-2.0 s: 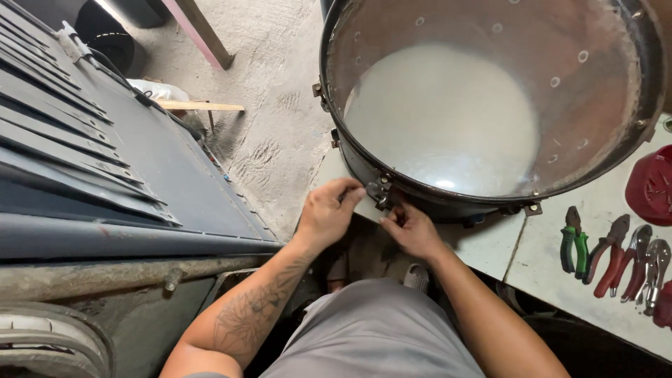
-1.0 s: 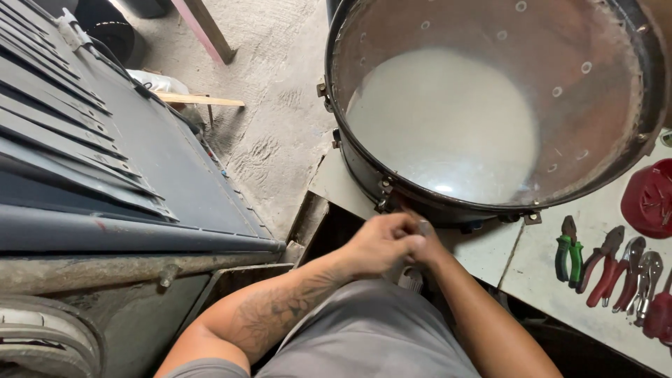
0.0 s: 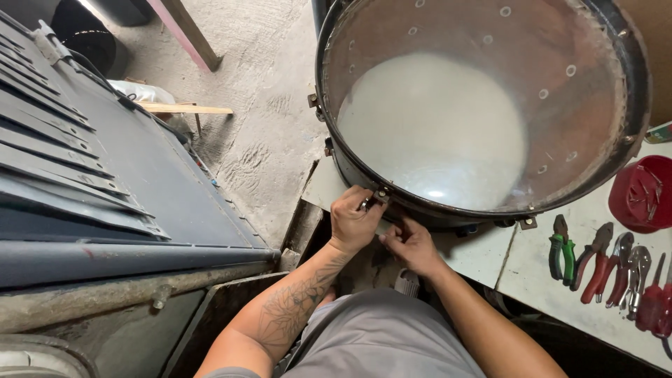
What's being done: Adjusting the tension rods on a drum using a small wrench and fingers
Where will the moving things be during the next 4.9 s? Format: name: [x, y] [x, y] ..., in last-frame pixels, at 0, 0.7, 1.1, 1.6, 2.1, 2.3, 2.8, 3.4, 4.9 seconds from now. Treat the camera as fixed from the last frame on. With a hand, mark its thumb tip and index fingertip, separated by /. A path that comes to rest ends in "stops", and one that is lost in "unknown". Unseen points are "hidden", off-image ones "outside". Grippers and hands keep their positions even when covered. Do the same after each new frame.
right hand: [382, 236]/[387, 237] [385, 234]/[391, 238] [385, 233]/[389, 236] [385, 234]/[388, 236] [392, 219]/[396, 217] [384, 215]/[388, 218] [383, 219]/[387, 222] [384, 218]/[386, 224] [383, 220]/[388, 228]

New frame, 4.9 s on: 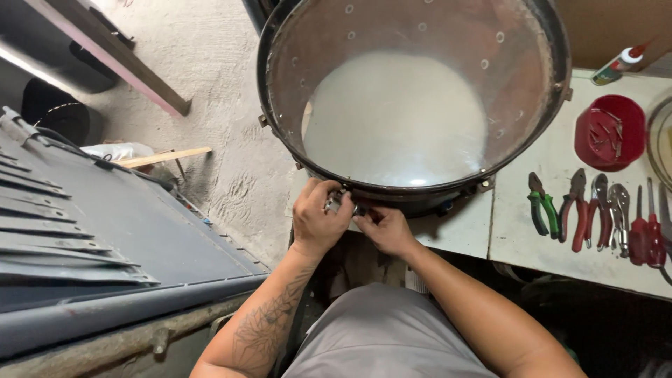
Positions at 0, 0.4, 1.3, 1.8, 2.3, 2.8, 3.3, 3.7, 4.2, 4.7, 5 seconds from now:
small silver wrench: [331, 204] [328, 201] [328, 202] [329, 203] [328, 202] [329, 202] [329, 201] [324, 205] [323, 203] [324, 202] [314, 200]
left hand: [347, 194]/[339, 189] [346, 190]/[337, 191] [347, 190]/[336, 195] [346, 189]/[335, 194] [346, 193]/[334, 190] [348, 193]/[335, 190] [346, 191]/[337, 192] [345, 191]/[335, 199] [345, 189]/[335, 190] [344, 190]/[334, 189] [340, 189]/[323, 184]
right hand: [357, 217]/[364, 223] [357, 216]/[364, 223] [356, 216]/[364, 225] [358, 217]/[366, 225] [357, 218]/[366, 226] [358, 218]/[367, 227] [357, 218]/[366, 226] [357, 219]/[365, 226] [355, 220]/[365, 226] [353, 221]/[358, 218] [371, 223]/[378, 217]

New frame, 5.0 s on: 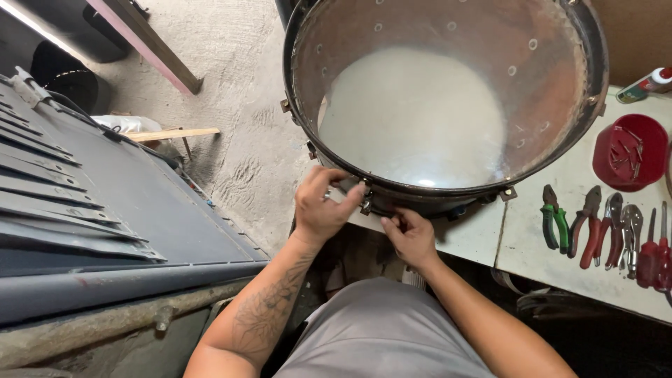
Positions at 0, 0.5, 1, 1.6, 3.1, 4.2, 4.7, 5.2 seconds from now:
small silver wrench: [334, 192] [296, 169] [308, 154] hidden [385, 233] [369, 196] [367, 213] [364, 203]
left hand: [362, 184]/[345, 177] [302, 170]/[301, 157] [317, 158]/[315, 144] [351, 225]/[359, 200] [390, 210]/[391, 216] [366, 191]/[365, 190] [380, 227]/[376, 216] [373, 201]/[369, 201]
right hand: [383, 220]/[391, 215] [418, 227]/[422, 231] [425, 237]/[445, 222] [518, 199]/[526, 176] [378, 210]/[382, 205] [376, 203]/[379, 199] [374, 206]/[377, 205] [381, 214]/[384, 221]

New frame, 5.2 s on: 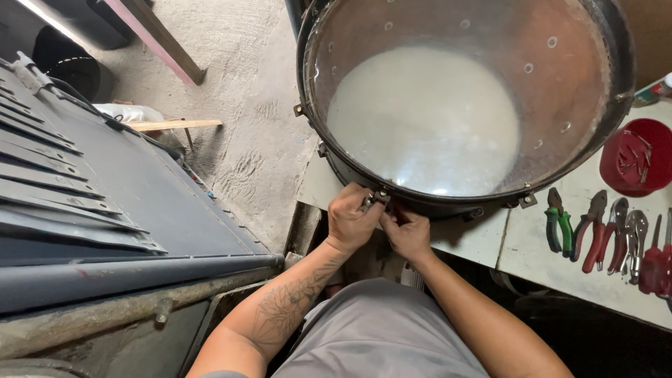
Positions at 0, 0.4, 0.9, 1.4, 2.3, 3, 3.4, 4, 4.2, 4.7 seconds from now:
right hand: [384, 213]/[387, 220] [386, 210]/[390, 224] [382, 201]/[386, 204] [383, 200]/[386, 199] [382, 196]/[383, 208] [380, 197]/[383, 211] [382, 195]/[382, 209] [380, 196]/[384, 211] [381, 199]/[383, 205] [385, 199]/[384, 214]

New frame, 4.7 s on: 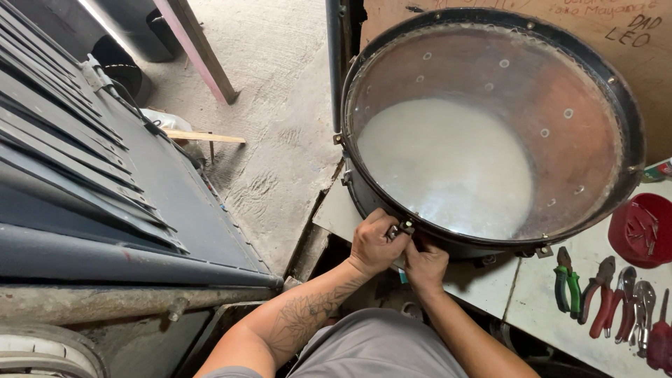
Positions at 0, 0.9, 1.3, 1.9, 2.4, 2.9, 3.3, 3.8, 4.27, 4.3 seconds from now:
small silver wrench: [392, 232] [394, 233] [395, 231] [394, 231] [392, 234] [391, 233] [394, 234] [332, 196] [336, 173] [335, 177]
left hand: [403, 229]/[397, 225] [403, 231]/[398, 225] [403, 230]/[399, 226] [405, 231]/[398, 226] [403, 232]/[398, 226] [403, 229]/[398, 226] [408, 231]/[400, 225] [342, 197]/[340, 188] [340, 176]/[342, 159] [339, 180]/[342, 163]
right hand: [407, 232]/[403, 247] [407, 231]/[404, 243] [405, 233]/[404, 246] [406, 232]/[405, 242] [408, 235]/[405, 243] [407, 234]/[406, 240] [406, 232]/[405, 238] [437, 263]/[441, 265] [442, 275]/[464, 287] [442, 277]/[465, 289]

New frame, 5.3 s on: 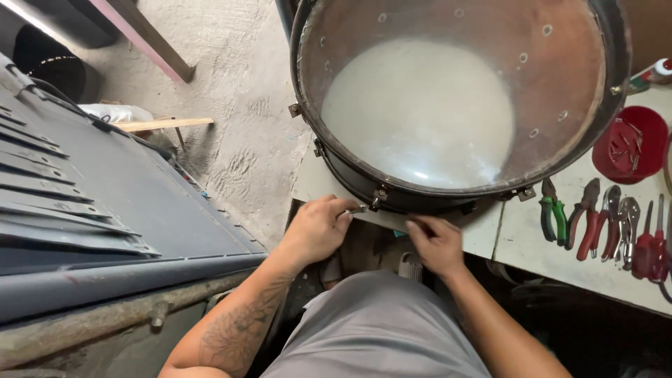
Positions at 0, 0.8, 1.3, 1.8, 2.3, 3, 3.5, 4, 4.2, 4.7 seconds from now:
small silver wrench: [352, 211] [368, 198] [372, 240] [372, 193] [379, 241] [373, 193] [380, 233] [366, 196] [370, 191] [397, 266]
left hand: [349, 216]/[357, 207] [368, 198]/[369, 195] [387, 214]/[383, 213] [370, 189]/[370, 189] [395, 220]/[390, 217] [370, 189]/[368, 193] [388, 212]/[386, 210] [366, 199]/[366, 195] [367, 188]/[368, 186] [418, 245]/[416, 243]
right hand: [409, 223]/[411, 217] [380, 194]/[385, 197] [388, 205]/[390, 211] [380, 196]/[385, 199] [387, 203]/[390, 222] [377, 195]/[385, 198] [386, 201]/[389, 219] [379, 195]/[384, 199] [382, 197]/[386, 200] [386, 208]/[394, 210]

